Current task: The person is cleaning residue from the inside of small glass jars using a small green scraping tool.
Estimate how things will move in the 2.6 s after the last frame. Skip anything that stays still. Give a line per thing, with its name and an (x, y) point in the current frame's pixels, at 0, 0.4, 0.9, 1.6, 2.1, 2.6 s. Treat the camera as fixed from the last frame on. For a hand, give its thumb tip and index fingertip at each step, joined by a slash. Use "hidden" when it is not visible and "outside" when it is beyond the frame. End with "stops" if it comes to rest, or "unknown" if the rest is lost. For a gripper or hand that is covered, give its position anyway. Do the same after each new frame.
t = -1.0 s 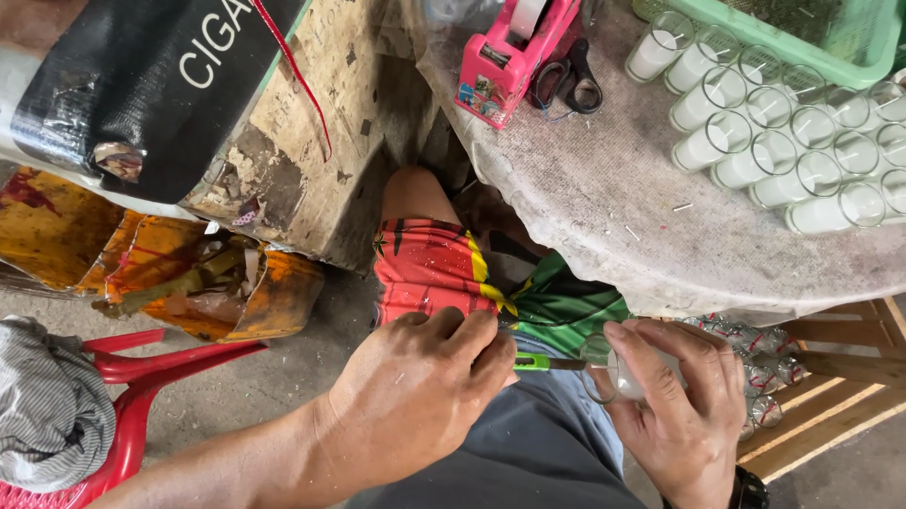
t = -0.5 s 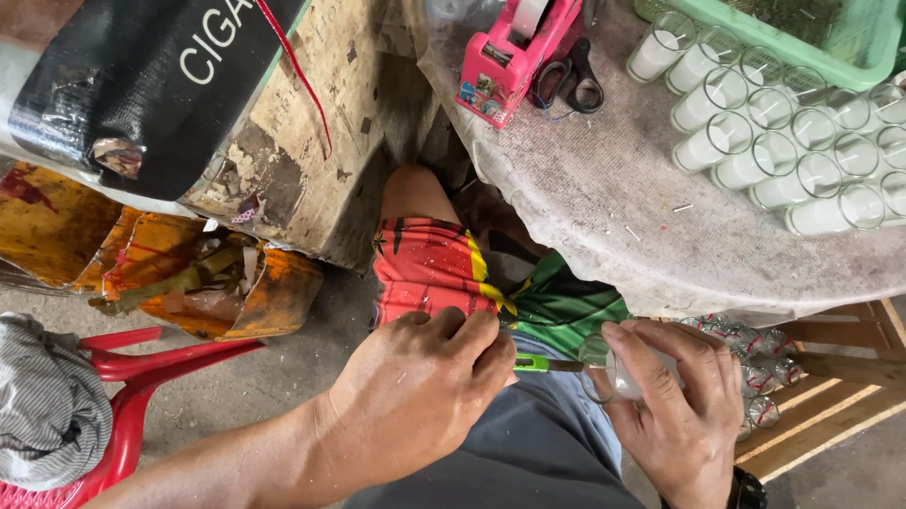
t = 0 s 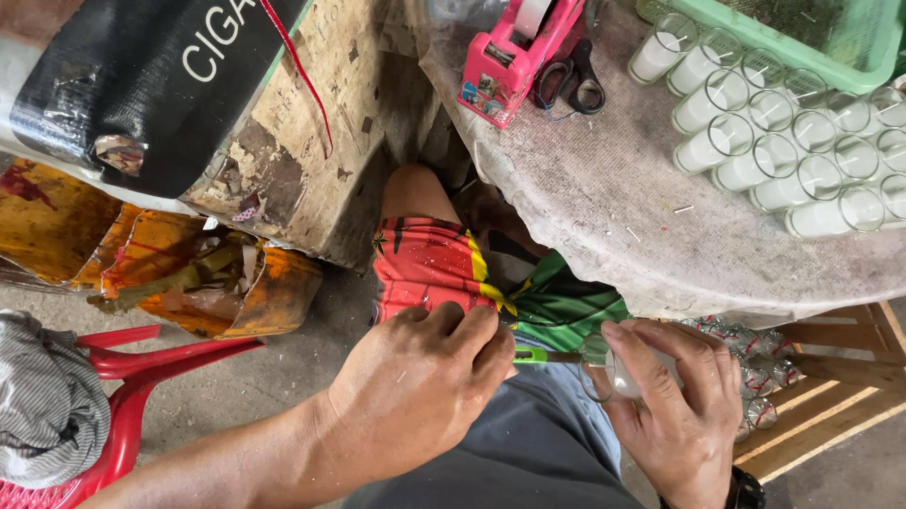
left hand: (495, 363)/(493, 343) (491, 364)/(492, 343) (482, 361)/(495, 337) (485, 365)/(491, 346) (486, 362)/(482, 352) (491, 365)/(478, 363)

